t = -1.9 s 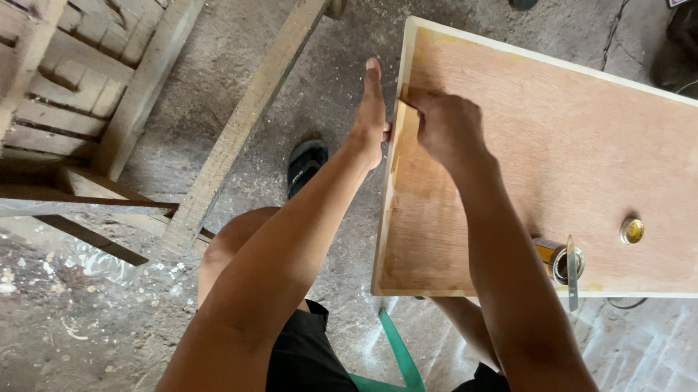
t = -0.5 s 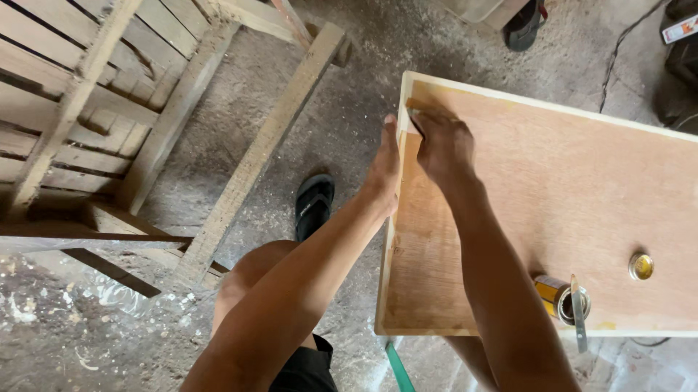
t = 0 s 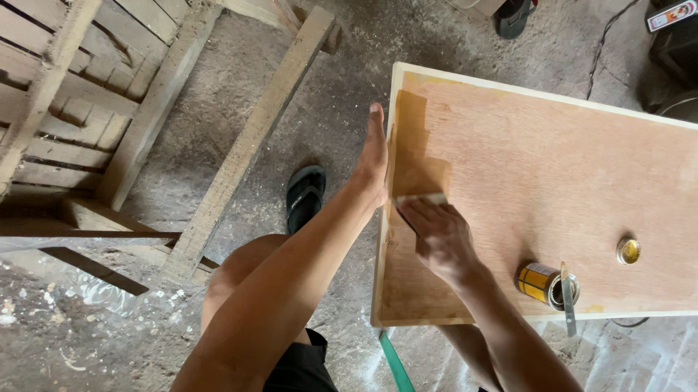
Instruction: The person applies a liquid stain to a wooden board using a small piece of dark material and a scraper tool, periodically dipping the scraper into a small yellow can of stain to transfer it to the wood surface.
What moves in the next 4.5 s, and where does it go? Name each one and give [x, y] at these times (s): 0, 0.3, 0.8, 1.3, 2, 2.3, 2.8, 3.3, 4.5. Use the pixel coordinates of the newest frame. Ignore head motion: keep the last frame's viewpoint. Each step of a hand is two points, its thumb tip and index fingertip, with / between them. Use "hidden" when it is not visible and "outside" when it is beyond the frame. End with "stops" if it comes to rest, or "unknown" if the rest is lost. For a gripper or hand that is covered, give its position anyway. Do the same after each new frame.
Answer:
dark flat square scraper: [417, 208] [439, 120] [437, 88] [421, 80] [421, 77] [422, 131] [434, 76] [453, 92] [400, 125]
left hand: [370, 107]/[400, 126] [372, 108]/[403, 128] [371, 107]/[406, 120] [379, 106]/[390, 119] [379, 106]/[404, 113] [381, 103]/[404, 121] [387, 107]/[402, 124] [380, 109]/[403, 119] [372, 107]/[386, 121]
right hand: [418, 209]/[401, 203] [445, 126]/[431, 115] [447, 104]/[429, 91] [429, 97]/[417, 75] [430, 85]/[414, 72] [437, 138]/[419, 125] [450, 97]/[439, 72] [460, 102]/[447, 90] [410, 132]/[399, 120]

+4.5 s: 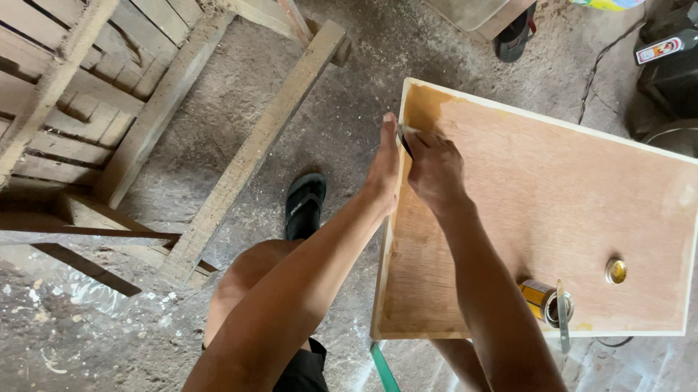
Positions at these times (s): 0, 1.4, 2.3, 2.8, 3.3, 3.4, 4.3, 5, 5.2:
plywood board with pale edging: [539, 223] [539, 223] [539, 223] [539, 223] [539, 223] [539, 223] [510, 205] [478, 170] [476, 171]
dark flat square scraper: [408, 138] [454, 128] [420, 222] [412, 173] [483, 318] [493, 307] [583, 372] [580, 368] [586, 370]
left hand: [384, 120]/[394, 134] [395, 125]/[407, 142] [384, 120]/[395, 130] [389, 116]/[410, 133] [418, 170]/[415, 174] [422, 216]/[415, 227] [338, 283]/[343, 280] [279, 180]/[288, 183] [276, 170]/[265, 166]
right hand: [417, 145]/[407, 134] [469, 144]/[452, 126] [432, 229]/[411, 220] [423, 184]/[403, 168] [496, 318]/[487, 316] [509, 308]/[502, 301] [600, 385]/[601, 379] [597, 382]/[598, 373] [606, 383]/[606, 375]

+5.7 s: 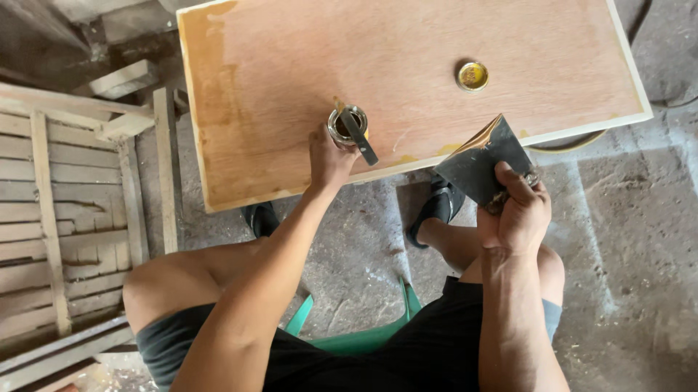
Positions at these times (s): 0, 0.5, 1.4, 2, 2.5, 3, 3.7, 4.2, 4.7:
dark flat square scraper: [485, 163] [433, 179] [368, 180] [389, 189] [408, 184] [395, 184] [472, 164] [429, 169] [450, 164]
small yellow stain can: [347, 127] [364, 87] stops
narrow metal knife blade: [356, 133] [376, 85] stops
left hand: [367, 143]/[336, 121] [361, 161]/[352, 159] [305, 188]/[309, 186] [306, 186]/[312, 184] [303, 187]/[310, 190] [323, 182]/[335, 184] [341, 186]/[346, 187] stops
right hand: [506, 162]/[502, 151] [448, 180]/[448, 167] [386, 196]/[362, 183] [407, 203]/[377, 192] [422, 196]/[393, 189] [409, 202]/[382, 190] [469, 170]/[458, 157] [433, 178]/[430, 170] [450, 178]/[459, 168]

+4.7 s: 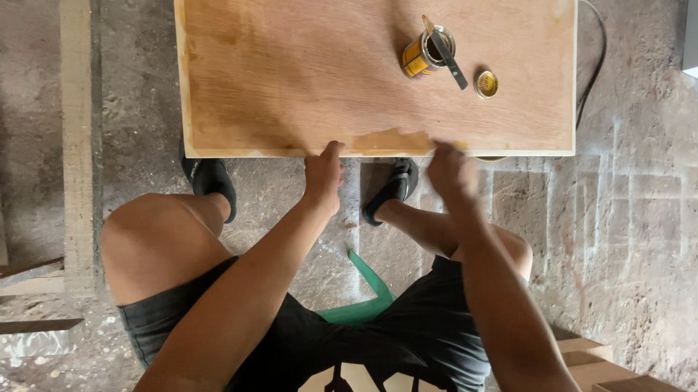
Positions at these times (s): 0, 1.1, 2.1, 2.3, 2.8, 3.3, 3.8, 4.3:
dark flat square scraper: [440, 146] [443, 145] [390, 168] [394, 193] [366, 174] [365, 172] [352, 191] hidden
left hand: [344, 146]/[340, 152] [329, 135]/[329, 145] [344, 150]/[345, 153] [339, 140]/[325, 162] [424, 272]/[399, 205] [374, 224]/[379, 217] [326, 175]/[326, 177] [356, 226]/[374, 188]
right hand: [439, 159]/[444, 151] [440, 150]/[434, 139] [393, 182]/[389, 168] [393, 192]/[395, 178] [367, 176]/[379, 179] [371, 172]/[381, 172] [355, 190]/[361, 188] [353, 206]/[351, 194]

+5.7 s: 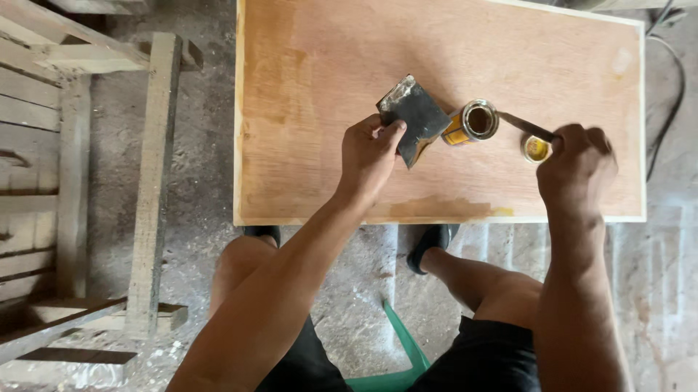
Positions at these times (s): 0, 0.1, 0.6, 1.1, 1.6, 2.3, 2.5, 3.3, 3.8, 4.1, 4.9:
dark flat square scraper: [413, 119] [414, 114] [427, 101] [434, 112] [425, 109] [420, 92] [418, 93] [387, 75] [384, 184] [379, 84] [353, 120]
narrow metal knife blade: [528, 127] [519, 121] [492, 118] [514, 128] [526, 120] [460, 140] [462, 130] [473, 102] [502, 107] stops
left hand: [402, 122]/[407, 131] [407, 117]/[411, 129] [421, 110]/[418, 117] [430, 117]/[423, 134] [420, 114]/[420, 124] [411, 101]/[415, 105] [407, 104]/[413, 101] [362, 76]/[371, 80] [389, 164]/[381, 167] [286, 108]/[245, 114] [274, 104]/[257, 130]
right hand: [565, 142]/[558, 145] [550, 123]/[548, 134] [515, 108]/[521, 118] [562, 128]/[556, 137] [562, 142]/[550, 145] [479, 155]/[475, 150] [479, 151]/[473, 132] [494, 121]/[486, 106] [380, 186]/[375, 172] [383, 92]/[390, 77] [371, 123]/[350, 112]

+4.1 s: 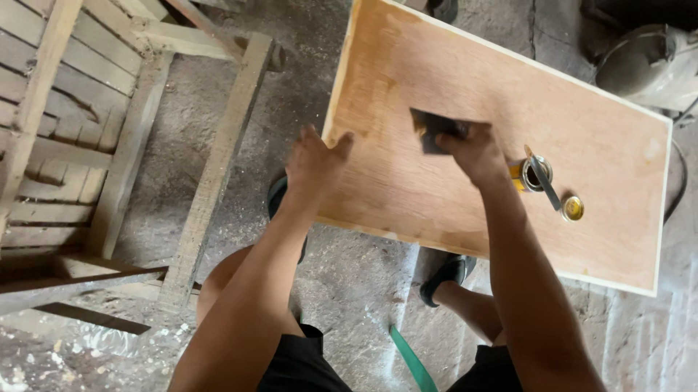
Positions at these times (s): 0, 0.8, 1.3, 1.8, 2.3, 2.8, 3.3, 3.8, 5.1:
dark flat square scraper: [437, 131] [402, 156] [417, 99] [394, 212] [439, 175] [424, 118] [431, 67] [411, 170] [380, 247]
left hand: [356, 135]/[312, 131] [346, 129]/[315, 147] [352, 127]/[314, 144] [355, 130]/[318, 148] [351, 138]/[310, 146] [346, 139]/[307, 148] [354, 142]/[311, 145] [346, 132]/[304, 144] [337, 131]/[311, 149]
right hand: [441, 139]/[447, 126] [419, 162]/[401, 148] [421, 104]/[416, 100] [406, 223]/[391, 207] [440, 177]/[433, 173] [423, 122]/[418, 111] [447, 75]/[433, 68] [426, 178]/[406, 163] [385, 249]/[371, 239]

